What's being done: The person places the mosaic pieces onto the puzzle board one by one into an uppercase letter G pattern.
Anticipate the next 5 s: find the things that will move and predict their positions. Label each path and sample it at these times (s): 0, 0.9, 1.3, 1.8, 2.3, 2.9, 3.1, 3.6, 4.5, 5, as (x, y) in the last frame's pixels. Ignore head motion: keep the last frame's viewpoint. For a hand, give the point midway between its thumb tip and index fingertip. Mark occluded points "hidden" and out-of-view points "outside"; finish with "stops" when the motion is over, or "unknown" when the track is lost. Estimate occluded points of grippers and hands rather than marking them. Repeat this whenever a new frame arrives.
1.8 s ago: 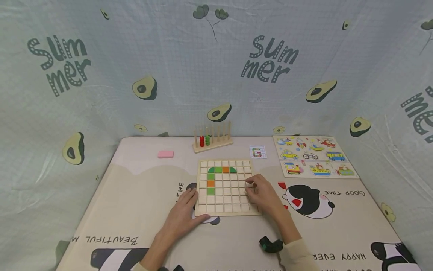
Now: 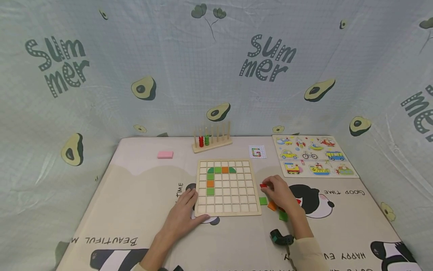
red quarter-circle mosaic piece: (264, 185) (264, 182) (259, 180) (250, 180) (240, 183) (228, 188) (223, 190) (215, 194) (210, 198) (209, 198)
right hand: (259, 187) (259, 183) (255, 181) (247, 181) (238, 184) (225, 190) (221, 191) (212, 195) (207, 199) (207, 199)

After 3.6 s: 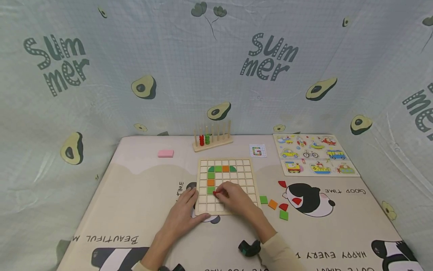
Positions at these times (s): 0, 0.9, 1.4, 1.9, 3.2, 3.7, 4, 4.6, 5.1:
right hand: (213, 194) (208, 198) (208, 198) (208, 198) (236, 191) (249, 192) (255, 195) (259, 201) (259, 200)

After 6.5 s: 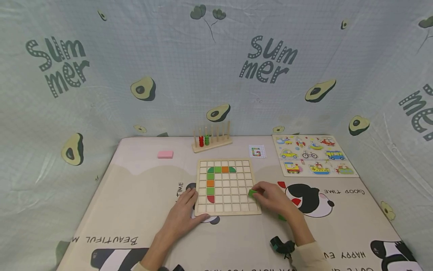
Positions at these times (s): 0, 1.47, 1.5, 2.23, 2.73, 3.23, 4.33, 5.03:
green square mosaic piece: (252, 193) (225, 196) (225, 196) (219, 199) stops
right hand: (249, 194) (223, 195) (223, 195) (217, 198) (215, 198) (216, 196) (236, 194) (253, 197)

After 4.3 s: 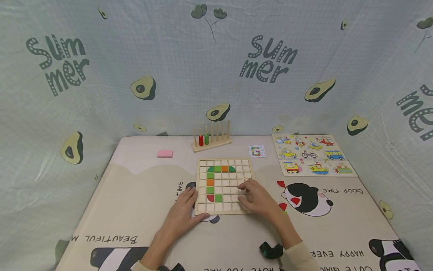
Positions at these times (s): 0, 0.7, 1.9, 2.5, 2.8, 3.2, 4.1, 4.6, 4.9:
orange square mosaic piece: hidden hidden (272, 204) (271, 201) (267, 198) (258, 196) (233, 197) (227, 198) (226, 198)
right hand: (236, 194) (253, 196) (267, 204) (265, 202) (262, 199) (253, 197) (230, 197) (224, 198) (223, 197)

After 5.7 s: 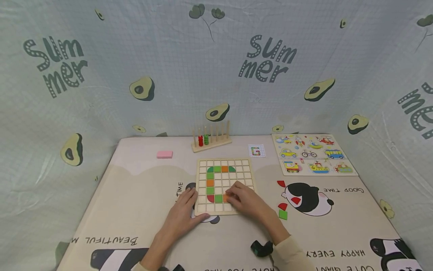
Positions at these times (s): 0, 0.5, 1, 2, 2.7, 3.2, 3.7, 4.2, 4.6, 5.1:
red quarter-circle mosaic piece: (281, 183) (281, 183) (281, 183) (281, 183) (281, 183) (281, 183) (277, 182) (269, 181) (259, 183) (248, 190)
right hand: (223, 197) (232, 194) (242, 191) (265, 183) (276, 182) (277, 183) (273, 183) (265, 181) (256, 185) (244, 190)

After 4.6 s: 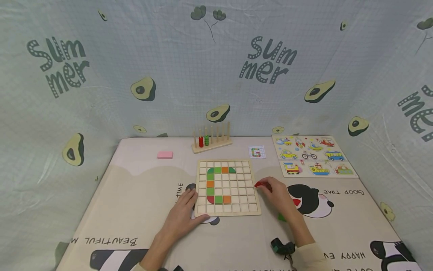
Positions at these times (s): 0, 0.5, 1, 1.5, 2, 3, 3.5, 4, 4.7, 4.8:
red quarter-circle mosaic piece: (259, 184) (248, 191) (237, 197) stops
right hand: (256, 186) (244, 191) (234, 197) (231, 198) (230, 200) (245, 196) (256, 196) (267, 201) (276, 214) (276, 215)

